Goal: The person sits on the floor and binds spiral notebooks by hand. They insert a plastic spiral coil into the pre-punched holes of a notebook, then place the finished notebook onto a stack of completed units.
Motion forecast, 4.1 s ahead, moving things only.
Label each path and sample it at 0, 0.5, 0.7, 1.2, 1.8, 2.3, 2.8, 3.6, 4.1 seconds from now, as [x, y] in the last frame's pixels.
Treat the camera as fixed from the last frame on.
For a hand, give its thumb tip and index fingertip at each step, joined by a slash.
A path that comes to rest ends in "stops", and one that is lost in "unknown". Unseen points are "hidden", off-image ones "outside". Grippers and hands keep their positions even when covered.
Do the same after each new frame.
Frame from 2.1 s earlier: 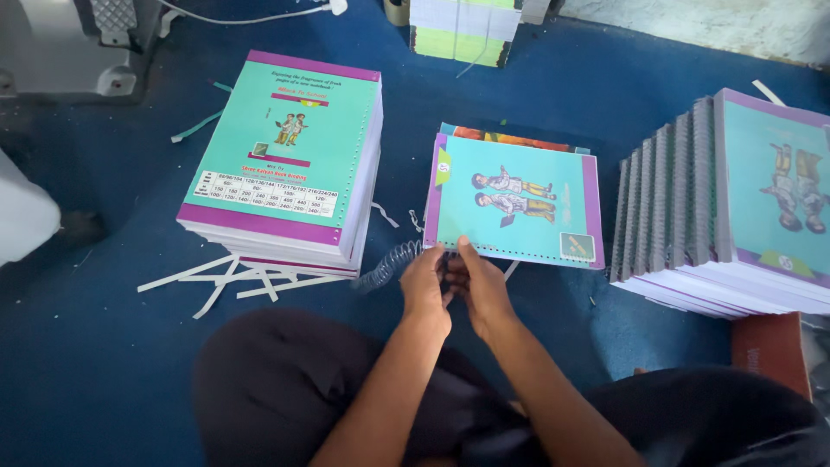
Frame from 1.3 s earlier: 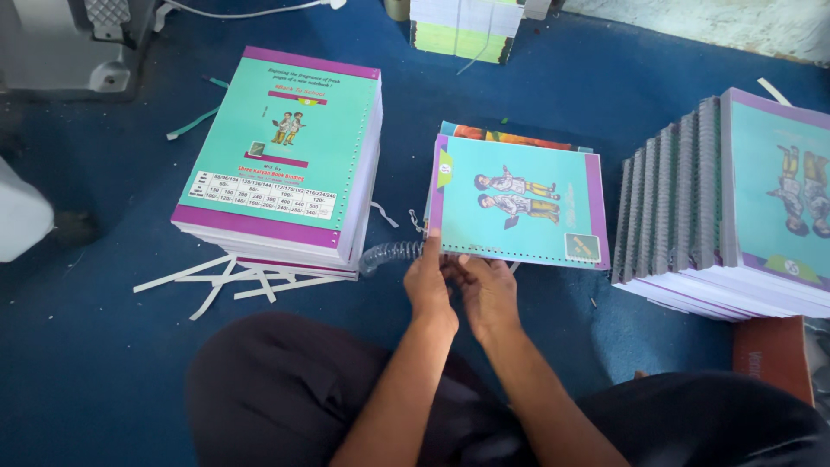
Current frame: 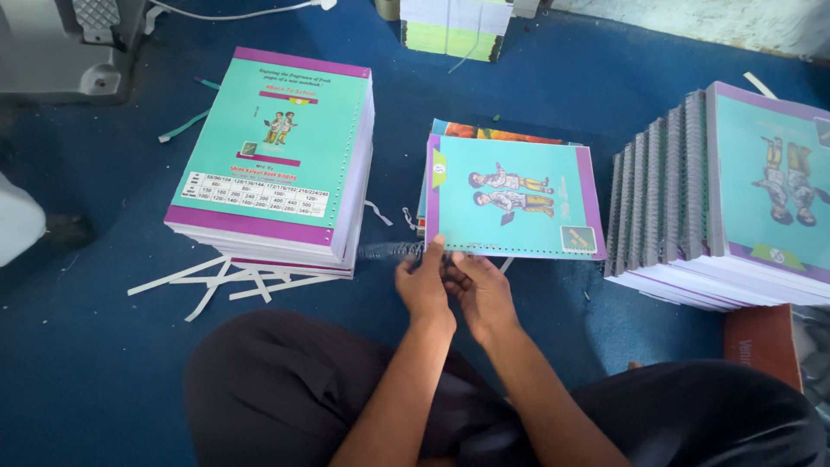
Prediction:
left hand: [437, 242]/[420, 252] [441, 241]/[435, 249] [429, 242]/[443, 251] [443, 239]/[432, 244] [445, 241]/[444, 257] [430, 264]/[432, 263] [421, 262]/[427, 247] [441, 245]/[421, 243] [434, 242]/[440, 248]
right hand: [460, 255]/[456, 253] [480, 247]/[465, 252] [480, 246]/[463, 254] [467, 256]/[464, 244] [465, 256]/[463, 243] [472, 244]/[467, 256] stops

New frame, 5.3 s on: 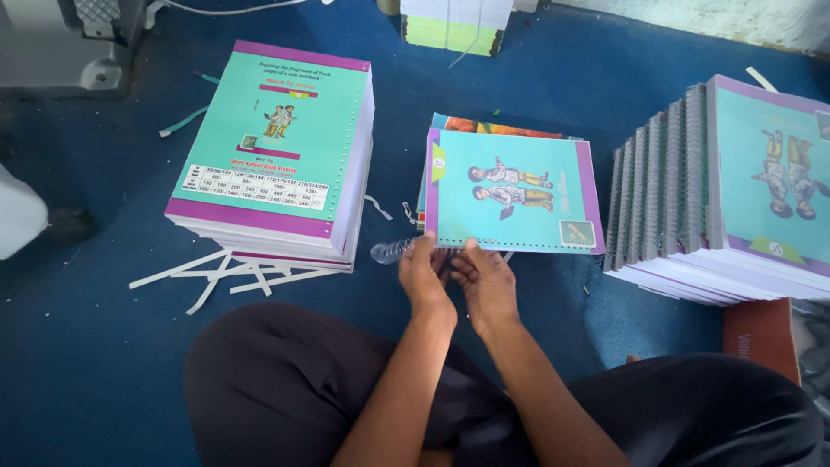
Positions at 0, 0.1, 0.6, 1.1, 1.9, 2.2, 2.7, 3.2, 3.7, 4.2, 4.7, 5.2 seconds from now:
left hand: [429, 238]/[427, 240] [431, 243]/[423, 238] [427, 243]/[414, 239] [425, 237]/[422, 240] [420, 233]/[427, 242] [421, 230]/[431, 238] [415, 237]/[425, 237] [431, 231]/[425, 243] [437, 241]/[435, 239] [426, 243]/[430, 238] [429, 234]/[440, 244] [435, 229]/[439, 254]
right hand: [473, 242]/[468, 243] [476, 239]/[467, 245] [485, 241]/[467, 242] [472, 246]/[474, 239] [487, 253]/[468, 243] [495, 245]/[466, 242] [486, 242]/[466, 243] [490, 250]/[471, 247] [476, 245]/[464, 252] [492, 242]/[470, 256] [475, 247]/[476, 239] [465, 249]/[464, 240]

